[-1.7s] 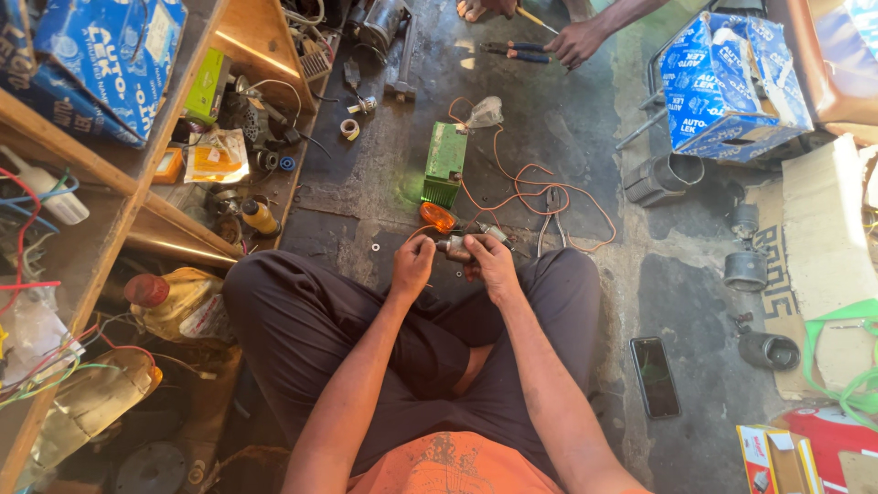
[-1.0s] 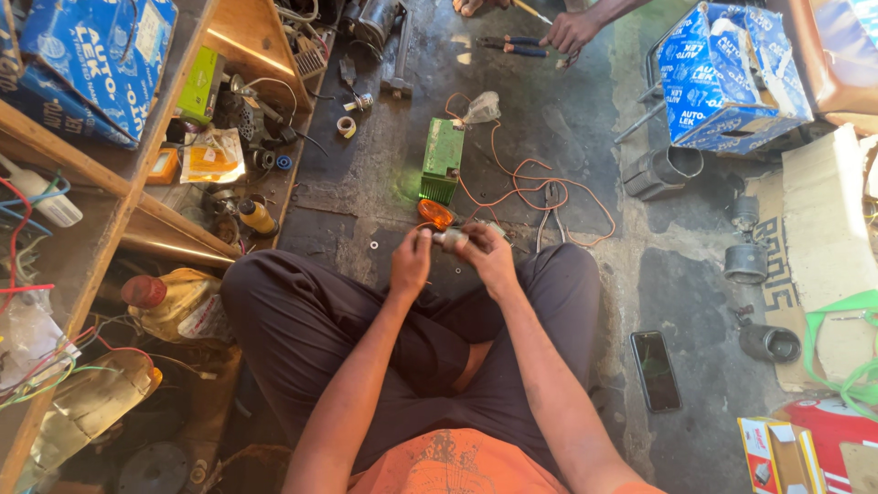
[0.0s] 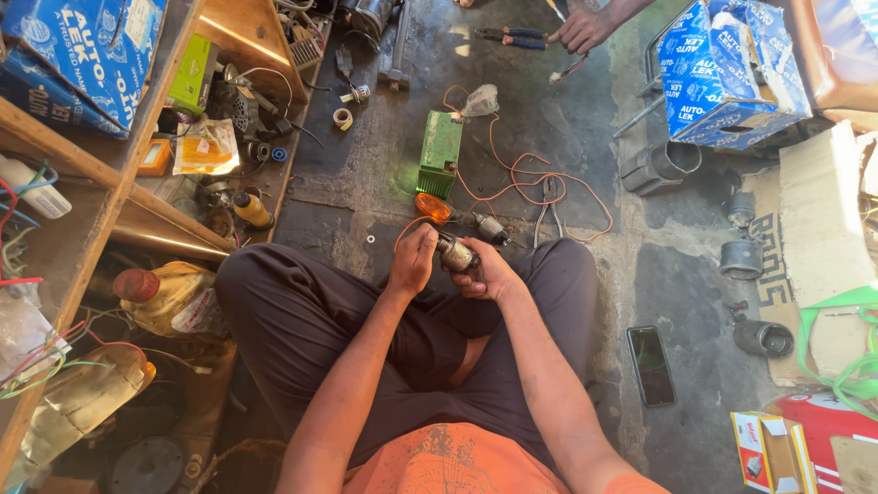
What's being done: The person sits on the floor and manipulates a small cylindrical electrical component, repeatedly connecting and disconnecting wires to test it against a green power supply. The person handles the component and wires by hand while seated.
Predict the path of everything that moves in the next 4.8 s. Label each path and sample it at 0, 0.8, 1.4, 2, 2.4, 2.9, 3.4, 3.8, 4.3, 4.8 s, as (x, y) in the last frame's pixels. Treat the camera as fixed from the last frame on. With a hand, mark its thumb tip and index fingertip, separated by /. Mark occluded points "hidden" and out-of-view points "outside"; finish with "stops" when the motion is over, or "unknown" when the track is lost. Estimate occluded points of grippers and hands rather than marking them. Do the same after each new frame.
small cylindrical metal electrical component: (457, 255) (444, 242) (449, 240) (451, 244) (445, 248) (436, 244) stops
left hand: (432, 230)/(432, 243) (414, 232)/(423, 246) (421, 226)/(423, 236) (438, 232)/(435, 251) (427, 232)/(431, 243) (417, 228)/(421, 247) (410, 227)/(420, 241) (415, 228)/(417, 244) stops
right hand: (463, 236)/(448, 267) (437, 257)/(446, 231) (451, 243)/(453, 229) (461, 226)/(451, 241) (451, 230)/(443, 247) (451, 234)/(444, 236) (433, 257)/(441, 232) (441, 251)/(443, 235) (448, 234)/(441, 244) (454, 229)/(444, 245)

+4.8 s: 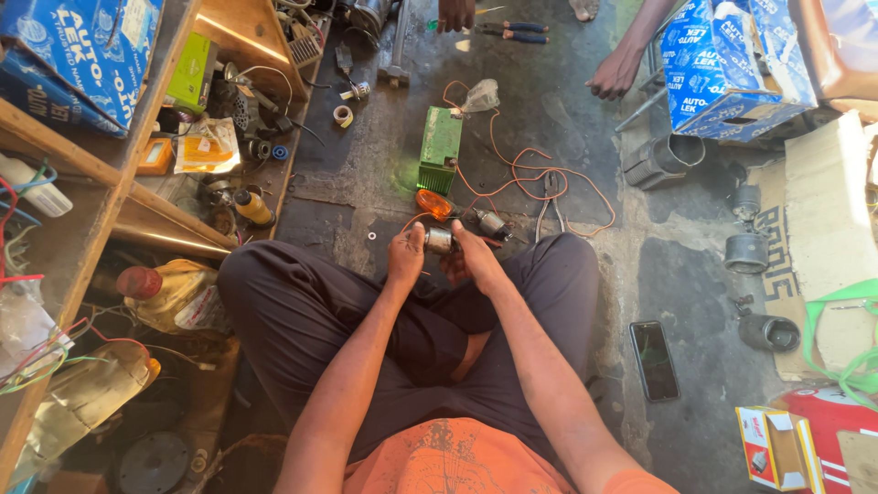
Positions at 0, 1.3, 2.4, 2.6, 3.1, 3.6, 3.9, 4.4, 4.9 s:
small cylindrical metal electrical component: (438, 239) (437, 243) (460, 246) (459, 246) (450, 239) (445, 239) stops
left hand: (421, 223)/(424, 244) (420, 225)/(421, 247) (455, 242)/(443, 238) (451, 239)/(439, 242) (434, 227)/(436, 240) (427, 223)/(431, 248) (427, 228)/(431, 245) stops
right hand: (456, 226)/(446, 242) (449, 249)/(448, 229) (468, 224)/(465, 260) (467, 222)/(465, 257) (455, 232)/(452, 229) (453, 237)/(453, 225) (452, 233)/(448, 241) (456, 233)/(450, 233) (440, 256)/(445, 231)

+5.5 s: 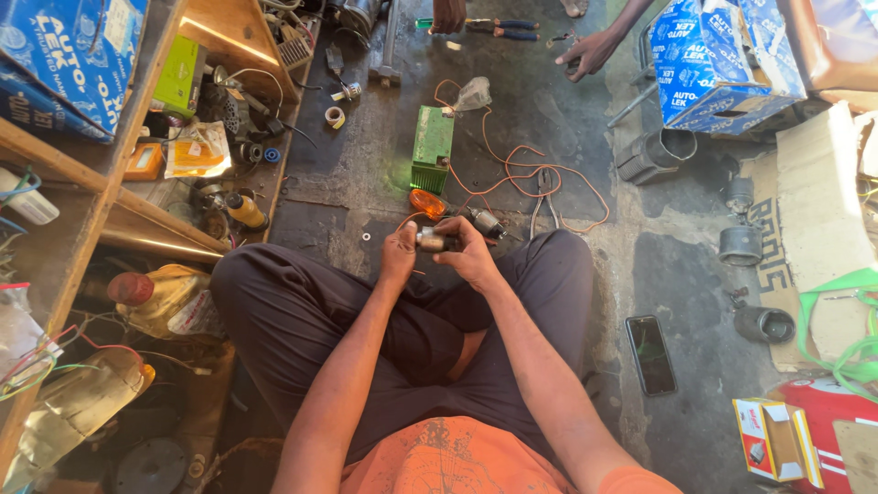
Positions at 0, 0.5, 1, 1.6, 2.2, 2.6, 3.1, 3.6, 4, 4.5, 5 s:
small cylindrical metal electrical component: (431, 242) (442, 234) (440, 231) (439, 233) (442, 239) (448, 244) (443, 241) (433, 237) (452, 241) (457, 240) (420, 235)
left hand: (411, 222)/(417, 240) (414, 223)/(427, 237) (411, 223)/(415, 244) (416, 224)/(421, 242) (419, 226)/(419, 238) (421, 232)/(425, 240) (418, 227)/(419, 241) (410, 226)/(416, 243) (425, 227)/(425, 233) (437, 236)/(426, 245) (398, 216)/(426, 221)
right hand: (432, 258)/(438, 230) (460, 217)/(450, 240) (449, 230)/(447, 224) (451, 227)/(455, 218) (452, 225)/(452, 225) (460, 221)/(454, 224) (450, 222)/(448, 242) (435, 244)/(443, 229) (466, 216)/(452, 246) (466, 216)/(456, 246) (424, 244)/(436, 235)

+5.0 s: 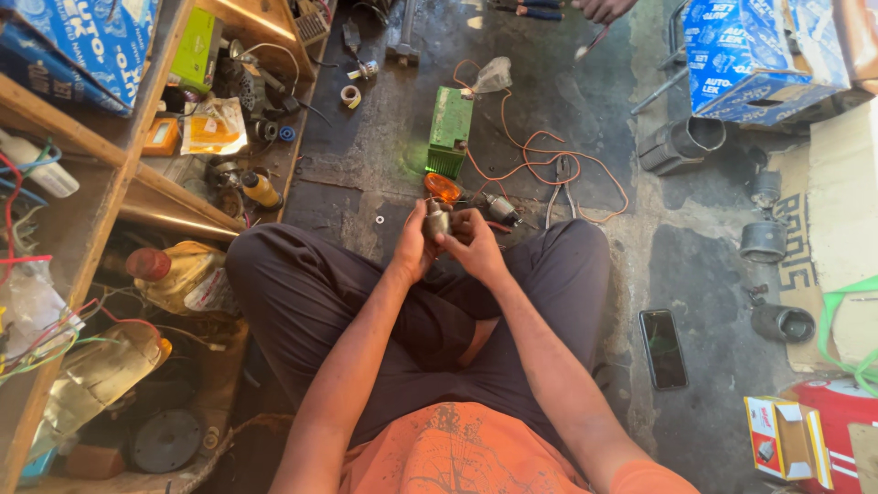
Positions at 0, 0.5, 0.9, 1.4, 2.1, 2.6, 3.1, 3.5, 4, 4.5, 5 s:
small cylindrical metal electrical component: (438, 222) (423, 232) (418, 234) (421, 229) (414, 237) (419, 235) (417, 229) (440, 216) (430, 218) (457, 217) (454, 233)
left hand: (416, 202)/(443, 209) (410, 199)/(433, 206) (406, 204)/(415, 206) (411, 198)/(422, 206) (397, 208)/(411, 213) (405, 207)/(410, 208) (395, 206)/(411, 206) (430, 208)/(432, 198) (424, 206)/(417, 211) (447, 222)/(451, 213) (446, 219)/(444, 214)
right hand: (441, 233)/(453, 224) (481, 211)/(477, 221) (469, 215)/(467, 225) (447, 229)/(479, 179) (451, 225)/(487, 179) (450, 226)/(482, 185) (438, 235)/(453, 208) (435, 235)/(448, 209) (471, 215)/(475, 202) (444, 232)/(463, 211) (437, 249)/(453, 213)

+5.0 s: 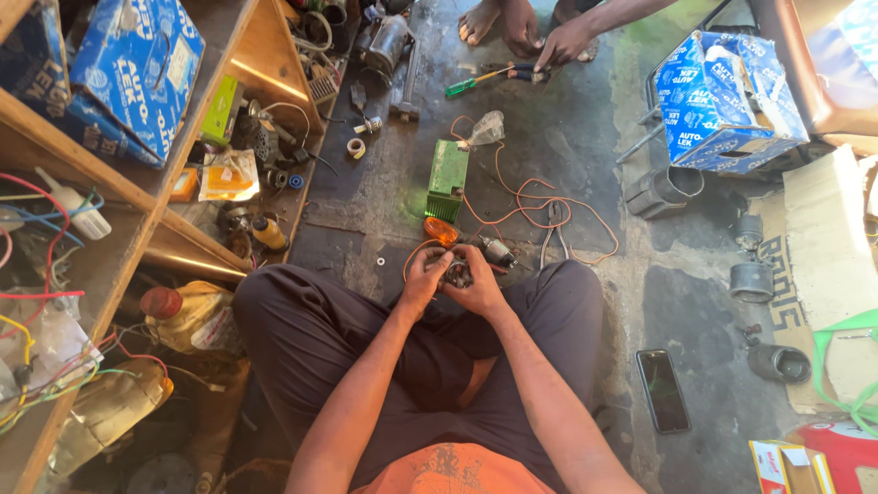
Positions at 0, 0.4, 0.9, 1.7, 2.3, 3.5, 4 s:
small cylindrical metal electrical component: (454, 269) (450, 269) (432, 265) (437, 279) (433, 286) (429, 293) (426, 290)
left hand: (446, 256)/(444, 251) (456, 264)/(453, 257) (424, 253)/(433, 253) (439, 259)/(434, 253) (430, 258)/(436, 267) (426, 257)/(423, 260) (420, 254)/(409, 255)
right hand: (438, 284)/(452, 250) (443, 284)/(454, 249) (598, 192)/(612, 172) (505, 233)/(512, 198) (466, 269)/(477, 249) (443, 284)/(459, 247) (440, 289)/(454, 249)

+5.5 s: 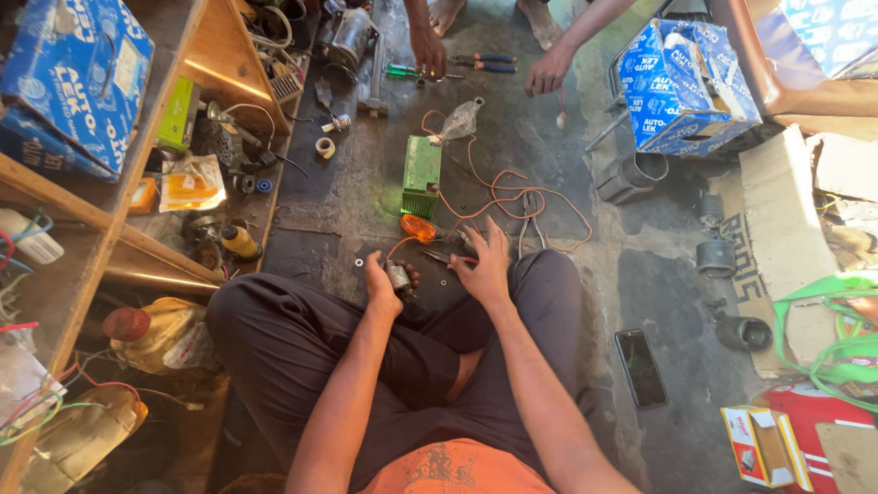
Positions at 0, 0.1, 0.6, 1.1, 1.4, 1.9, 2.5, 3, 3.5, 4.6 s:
small cylindrical metal electrical component: (398, 277) (399, 282) (408, 277) (405, 275) (406, 276) (408, 276) (406, 275) (407, 279) (410, 272) (454, 262)
left hand: (376, 252)/(399, 262) (376, 252)/(399, 263) (398, 251)/(410, 261) (389, 246)/(403, 254) (390, 247)/(406, 254) (392, 246)/(408, 255) (389, 247)/(405, 256) (394, 251)/(397, 252) (397, 247)/(408, 248) (430, 250)/(439, 246)
right hand: (455, 254)/(465, 227) (444, 256)/(454, 229) (447, 253)/(444, 253) (602, 254)/(650, 246) (597, 259)/(654, 255) (590, 254)/(651, 252) (603, 237)/(665, 240) (612, 227)/(670, 234) (576, 225)/(599, 220) (449, 269)/(454, 243)

